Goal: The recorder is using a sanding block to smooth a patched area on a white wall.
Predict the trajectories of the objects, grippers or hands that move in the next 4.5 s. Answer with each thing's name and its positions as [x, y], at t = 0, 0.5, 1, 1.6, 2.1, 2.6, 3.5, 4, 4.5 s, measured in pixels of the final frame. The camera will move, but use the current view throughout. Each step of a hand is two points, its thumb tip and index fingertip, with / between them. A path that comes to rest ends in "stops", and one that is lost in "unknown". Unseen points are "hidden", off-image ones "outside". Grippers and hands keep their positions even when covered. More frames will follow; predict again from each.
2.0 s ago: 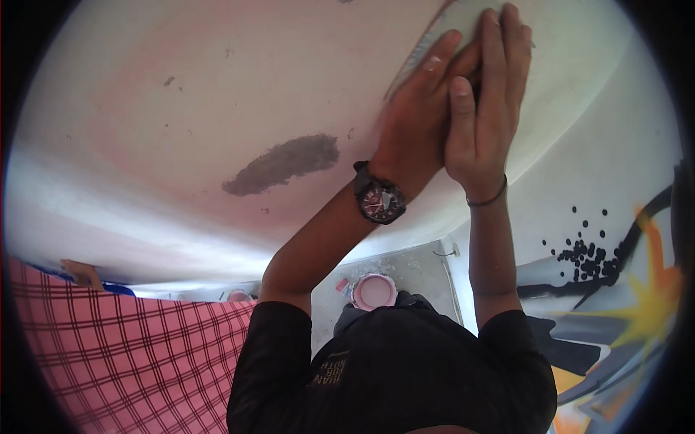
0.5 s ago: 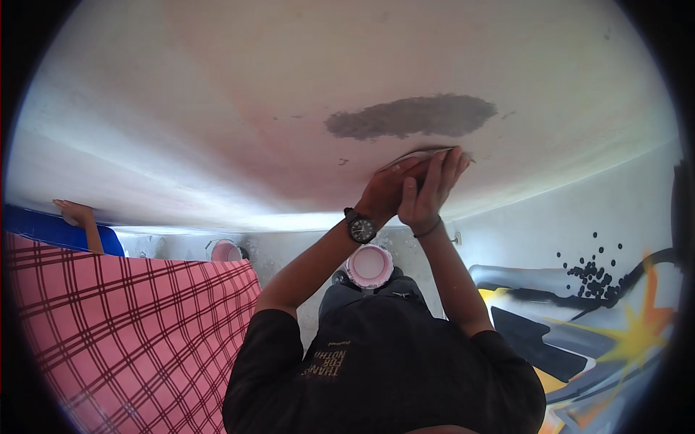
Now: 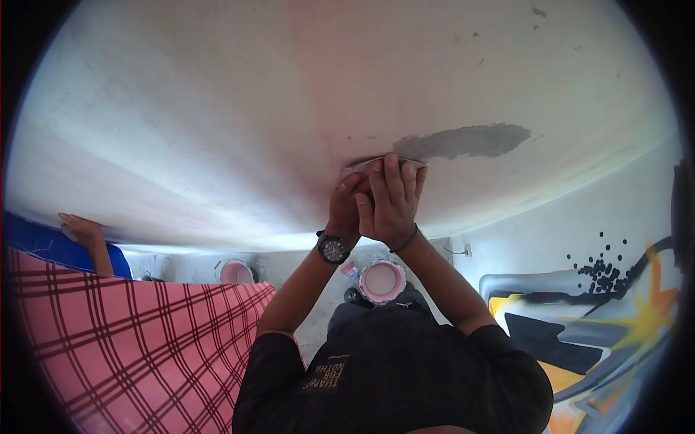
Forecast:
grey sandpaper pad: [383, 167] [362, 97] [516, 12] [615, 94] [586, 119] [537, 155] [450, 176] [391, 177] [383, 176]
left hand: [353, 177]/[380, 164] [328, 119]/[362, 81] [502, 56]/outside [601, 126]/[621, 102] [574, 144]/[597, 123] [511, 156]/[533, 145] [429, 182]/[452, 173] [368, 182]/[379, 162] [355, 180]/[377, 165]
right hand: [363, 196]/[372, 162] [336, 143]/[344, 74] unknown

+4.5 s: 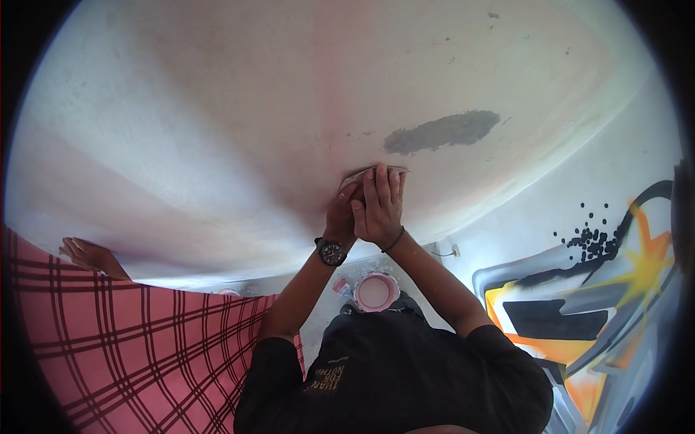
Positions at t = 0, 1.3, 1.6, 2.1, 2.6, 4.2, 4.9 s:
grey sandpaper pad: [372, 178] [375, 17] [516, 16] [602, 95] [548, 102] [495, 154] [564, 94]
left hand: [346, 186]/[365, 170] [403, 70]/[367, 18] [520, 68]/[516, 20] [574, 103]/[584, 73] [454, 180]/[429, 143] unknown
right hand: [356, 203]/[365, 171] [371, 64]/outside [514, 47]/outside [589, 116]/[620, 92] [522, 105]/[554, 80] [474, 159]/[498, 136] [548, 91]/[570, 69]

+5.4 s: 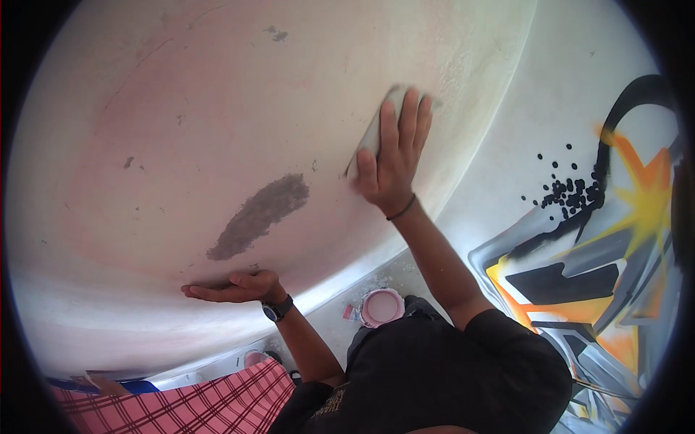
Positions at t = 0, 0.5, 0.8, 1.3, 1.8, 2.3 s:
grey sandpaper pad: [391, 130] [381, 173] [391, 46] [362, 182] [357, 123] [358, 103]
right hand: [364, 150]/[390, 100] [366, 185]/[379, 146] [363, 65]/outside [341, 202]/[349, 162] [330, 148]/[335, 90] [330, 132]/[343, 71]

